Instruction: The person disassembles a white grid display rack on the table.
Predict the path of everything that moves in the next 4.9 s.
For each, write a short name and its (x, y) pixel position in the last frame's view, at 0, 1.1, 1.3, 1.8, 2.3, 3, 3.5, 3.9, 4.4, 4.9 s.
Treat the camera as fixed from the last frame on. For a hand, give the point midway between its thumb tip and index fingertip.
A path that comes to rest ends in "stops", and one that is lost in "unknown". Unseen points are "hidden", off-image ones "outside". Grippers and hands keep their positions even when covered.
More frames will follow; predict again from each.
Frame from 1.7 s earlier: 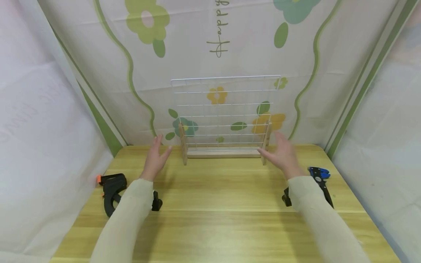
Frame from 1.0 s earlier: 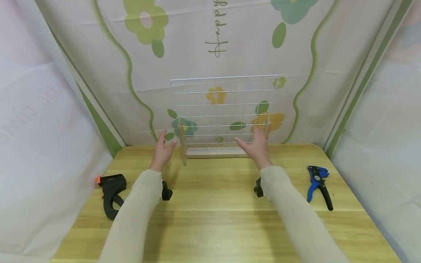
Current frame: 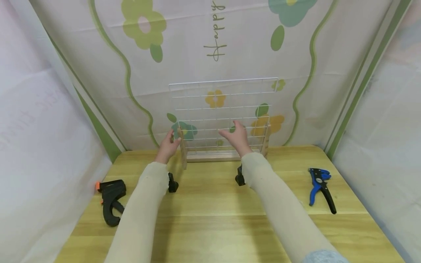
white wire grid panel: (223, 119) (223, 119) (223, 119) (225, 121) (225, 123) (224, 125) (224, 127) (224, 129) (224, 133) (223, 136)
wooden rack stand: (223, 157) (223, 157) (223, 158) (225, 160) (226, 162) (225, 165) (226, 167) (227, 169) (227, 172) (228, 175)
left hand: (175, 133) (179, 131) (179, 131) (179, 134) (179, 137) (178, 142) (178, 146) (178, 150) (178, 155) (178, 161)
right hand: (227, 124) (224, 125) (223, 125) (226, 127) (225, 127) (225, 127) (225, 129) (226, 130) (226, 133) (226, 135)

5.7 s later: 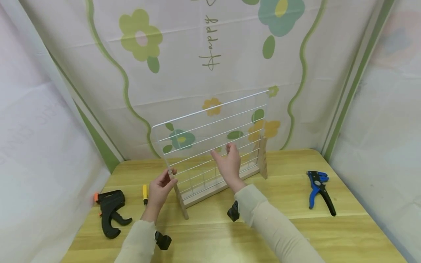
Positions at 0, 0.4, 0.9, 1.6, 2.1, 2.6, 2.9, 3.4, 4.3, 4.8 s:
white wire grid panel: (216, 148) (215, 149) (215, 147) (213, 144) (212, 143) (213, 141) (213, 140) (212, 138) (212, 135) (212, 133)
right hand: (219, 148) (218, 149) (219, 147) (217, 143) (218, 142) (218, 141) (218, 140) (217, 138) (217, 135) (217, 133)

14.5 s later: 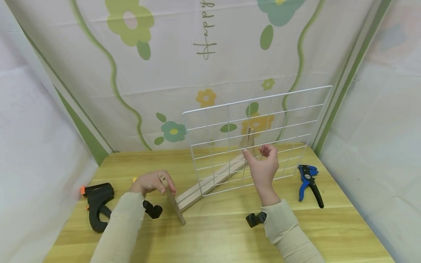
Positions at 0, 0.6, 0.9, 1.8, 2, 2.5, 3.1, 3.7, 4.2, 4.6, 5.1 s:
white wire grid panel: (250, 146) (255, 150) (254, 151) (254, 154) (253, 155) (254, 156) (253, 156) (252, 154) (251, 152) (250, 151) (248, 150)
wooden rack stand: (213, 181) (208, 181) (203, 181) (193, 182) (190, 182) (186, 182) (181, 182) (177, 183) (176, 183) (174, 184) (169, 183)
left hand: (167, 194) (162, 196) (158, 197) (148, 204) (145, 205) (143, 207) (139, 211) (138, 213) stops
right hand: (254, 149) (257, 153) (257, 154) (256, 157) (255, 159) (255, 160) (254, 159) (252, 155) (250, 154) (249, 152) (247, 150)

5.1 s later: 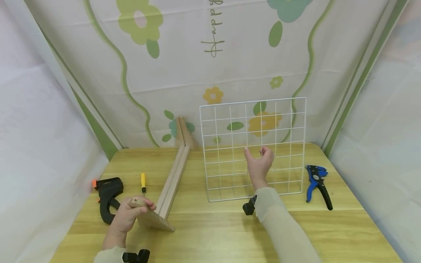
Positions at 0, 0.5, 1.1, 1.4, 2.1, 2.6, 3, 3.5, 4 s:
white wire grid panel: (254, 148) (252, 149) (250, 152) (250, 158) (249, 167) (249, 174) (249, 178) stops
right hand: (254, 148) (251, 147) (248, 151) (247, 155) (245, 162) (246, 168) (245, 171) stops

